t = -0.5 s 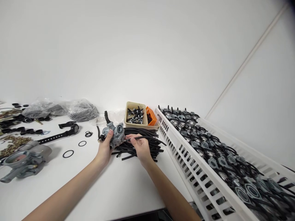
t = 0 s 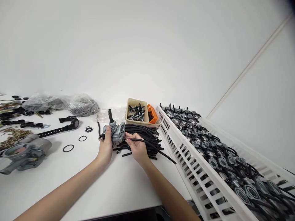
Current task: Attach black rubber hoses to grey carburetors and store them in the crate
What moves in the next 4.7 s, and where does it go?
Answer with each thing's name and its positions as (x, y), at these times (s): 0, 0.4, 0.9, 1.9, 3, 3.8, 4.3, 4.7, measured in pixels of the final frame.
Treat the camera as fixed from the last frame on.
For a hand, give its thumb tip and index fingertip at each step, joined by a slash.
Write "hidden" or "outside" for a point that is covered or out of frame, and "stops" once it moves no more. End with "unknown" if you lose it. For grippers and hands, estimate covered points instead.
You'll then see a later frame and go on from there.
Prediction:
grey carburetor: (116, 134) (117, 133) (122, 134) (123, 136) (122, 141) (126, 144) (126, 148) (127, 150)
black rubber hose: (150, 144) (152, 143) (149, 124) (128, 117) (120, 119) (117, 126) (112, 131) (108, 142)
left hand: (108, 126)/(116, 127) (109, 125)/(118, 126) (115, 128)/(124, 129) (116, 127)/(127, 129) (113, 124)/(125, 143) unknown
right hand: (126, 139)/(130, 142) (127, 137)/(129, 139) (134, 134)/(144, 127) (134, 139)/(132, 125) (126, 153)/(132, 124) (129, 163)/(132, 123) (131, 169)/(134, 122) (132, 170)/(134, 122)

